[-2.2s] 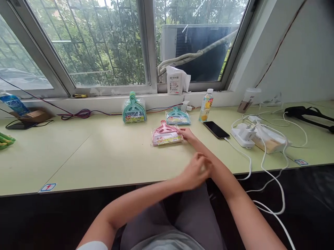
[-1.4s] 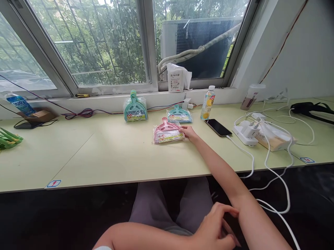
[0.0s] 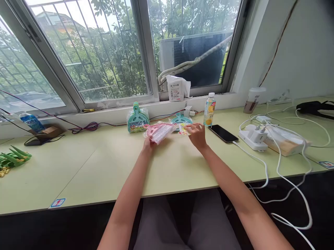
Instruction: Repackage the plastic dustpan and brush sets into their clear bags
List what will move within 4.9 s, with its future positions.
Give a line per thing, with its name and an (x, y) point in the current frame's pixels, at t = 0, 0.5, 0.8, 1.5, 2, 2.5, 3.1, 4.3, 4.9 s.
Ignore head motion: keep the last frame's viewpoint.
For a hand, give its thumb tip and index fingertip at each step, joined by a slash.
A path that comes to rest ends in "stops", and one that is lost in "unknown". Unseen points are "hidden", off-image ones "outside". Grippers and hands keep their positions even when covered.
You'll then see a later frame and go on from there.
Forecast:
pink plastic dustpan: (159, 132) (163, 131) (167, 130) (168, 129) (169, 135) (175, 130) (174, 145) (174, 148) (165, 142)
pink brush with white bristles: (159, 131) (164, 130) (167, 129) (168, 128) (169, 135) (174, 129) (174, 145) (177, 146) (202, 127)
colorful paper label: (183, 129) (191, 129) (199, 133) stops
clear plastic bag: (159, 133) (163, 132) (166, 131) (167, 130) (159, 133) (148, 136) (133, 141) stops
right hand: (189, 131)/(182, 128) (189, 131)/(183, 129) (180, 131)/(180, 134) (178, 132)/(178, 135) (179, 135)/(180, 132) (184, 132)/(186, 129) (179, 135)/(178, 134) (173, 138)/(177, 140) (195, 121)/(195, 126)

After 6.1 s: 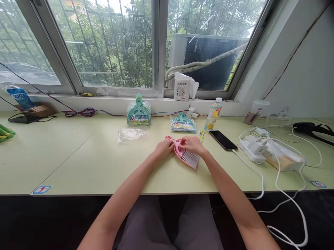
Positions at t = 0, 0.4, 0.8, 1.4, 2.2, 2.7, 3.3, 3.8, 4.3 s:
pink plastic dustpan: (186, 155) (186, 154) (185, 154) (186, 154) (169, 133) (161, 130) (172, 131) stops
pink brush with white bristles: (185, 153) (186, 153) (185, 153) (186, 153) (168, 132) (161, 130) (171, 130) stops
colorful paper label: (201, 136) (201, 136) (201, 136) (201, 136) (204, 137) (191, 140) (183, 136) (180, 136) (179, 137)
left hand: (174, 143)/(172, 148) (169, 144)/(173, 142) (168, 144)/(171, 145) (169, 145)/(171, 146) (163, 131)/(164, 130) (159, 130)/(156, 128) (172, 134)/(165, 129) (174, 140)/(166, 129) (171, 139)/(167, 126)
right hand: (180, 145)/(182, 145) (178, 145)/(181, 146) (178, 146)/(181, 147) (178, 147)/(181, 148) (198, 136)/(199, 132) (185, 141)/(186, 140) (172, 134)/(175, 127) (174, 134)/(172, 126) (178, 135)/(178, 133)

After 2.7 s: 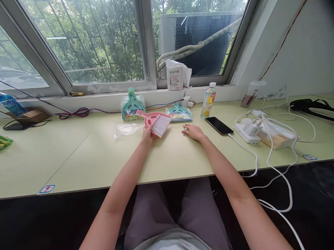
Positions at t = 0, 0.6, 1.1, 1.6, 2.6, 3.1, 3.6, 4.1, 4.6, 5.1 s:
pink plastic dustpan: (156, 123) (166, 122) (167, 122) (167, 122) (173, 121) (171, 124) (170, 125) (169, 130) (169, 125) (173, 120)
pink brush with white bristles: (156, 122) (165, 121) (165, 121) (166, 121) (171, 120) (169, 123) (169, 124) (167, 129) (167, 124) (171, 119)
colorful paper label: (186, 129) (175, 126) (171, 126) (171, 128) (176, 125) (175, 128) (175, 129) (173, 132) (173, 128) (176, 125)
clear plastic bag: (128, 129) (128, 129) (128, 129) (128, 129) (139, 121) (143, 130) (141, 130) (136, 131) (148, 114) (151, 112)
left hand: (154, 123)/(151, 121) (166, 125)/(160, 121) (168, 131)/(160, 120) (165, 130)/(161, 118) (155, 130)/(157, 134) (146, 127)/(151, 127) (151, 135)/(154, 132) (143, 134)/(146, 133) (151, 127)/(157, 119) (150, 126)/(158, 117)
right hand: (181, 131)/(182, 130) (167, 126)/(169, 118) (168, 125)/(166, 118) (173, 125)/(173, 124) (178, 124)/(179, 123) (177, 126)/(178, 124) (177, 127)/(177, 124) (176, 130)/(176, 128) (175, 126)/(175, 125) (177, 123)/(179, 122)

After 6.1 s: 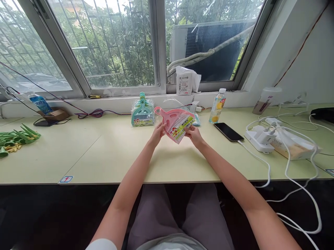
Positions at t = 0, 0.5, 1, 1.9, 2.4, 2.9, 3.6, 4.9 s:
pink plastic dustpan: (177, 123) (180, 121) (179, 121) (181, 120) (180, 121) (167, 124) (177, 126) (185, 115)
pink brush with white bristles: (176, 122) (178, 120) (177, 120) (179, 119) (179, 120) (166, 123) (176, 124) (185, 114)
colorful paper label: (183, 128) (184, 127) (183, 128) (185, 127) (185, 127) (172, 126) (179, 133) (186, 120)
clear plastic bag: (171, 117) (176, 117) (177, 118) (180, 119) (180, 121) (168, 125) (177, 129) (185, 116)
left hand: (167, 124)/(169, 121) (176, 129)/(178, 125) (177, 130)/(177, 126) (175, 128)/(178, 124) (177, 133)/(178, 129) (163, 130)/(165, 126) (171, 133)/(174, 130) (169, 134)/(171, 132)
right hand: (184, 127)/(184, 125) (184, 126)/(186, 125) (184, 127)/(185, 126) (185, 127)/(187, 125) (184, 127)/(186, 126) (189, 126)/(189, 122) (186, 128)/(189, 123) (194, 117)/(195, 116)

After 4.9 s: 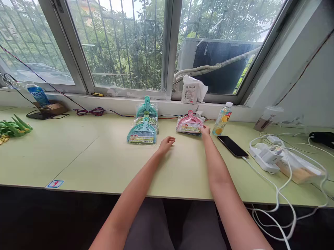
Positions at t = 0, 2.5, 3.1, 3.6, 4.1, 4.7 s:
pink plastic dustpan: (189, 124) (196, 124) stops
pink brush with white bristles: (189, 122) (197, 123) stops
colorful paper label: (189, 129) hidden hidden hidden (220, 138) (220, 138)
clear plastic bag: (189, 125) (199, 126) stops
teal plastic dustpan: (142, 133) (188, 137) (188, 138) (185, 137) (175, 133) (168, 129)
teal brush with blue bristles: (142, 131) (188, 135) (187, 137) (185, 136) (175, 132) (168, 129)
colorful paper label: (141, 140) (195, 145) (195, 147) (195, 146) (193, 141) (224, 145)
clear plastic bag: (142, 134) (189, 140) (188, 141) (186, 141) (177, 136) (167, 130)
bagged white dustpan set: (146, 122) (143, 132) stops
left hand: (174, 142)/(176, 140) (137, 137)/(139, 137) (142, 139)/(146, 139) (165, 130)/(167, 131) (170, 134)/(169, 134) (162, 132)/(163, 131)
right hand: (198, 127)/(199, 125) (199, 136)/(200, 138) (200, 138)/(198, 138) (196, 134)/(197, 138) (192, 134)/(192, 139) (216, 134)/(213, 139)

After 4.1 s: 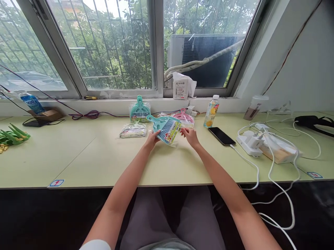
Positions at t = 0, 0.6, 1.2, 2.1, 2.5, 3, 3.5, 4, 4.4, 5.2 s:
teal plastic dustpan: (166, 128) (159, 125) (171, 128) (188, 120) (180, 125) (174, 138) (165, 132) (166, 140) (166, 141) (164, 137)
teal brush with blue bristles: (165, 128) (159, 125) (171, 128) (187, 120) (179, 125) (174, 135) (190, 139) (204, 143) stops
colorful paper label: (173, 132) (203, 134) (190, 140) stops
clear plastic bag: (166, 131) (157, 126) (169, 130) (123, 126) (127, 131) stops
left hand: (161, 130)/(161, 130) (154, 128)/(155, 127) (162, 128)/(165, 128) (123, 132)/(129, 129) (160, 127)/(165, 129) (168, 130)/(170, 133) (156, 126)/(157, 132) (154, 132)/(154, 134) (147, 129)/(150, 131) (153, 133)/(153, 133)
right hand: (182, 128)/(182, 133) (205, 126)/(202, 131) (178, 130)/(179, 133) (195, 124)/(198, 125) (187, 127)/(189, 127) (177, 130)/(178, 128) unknown

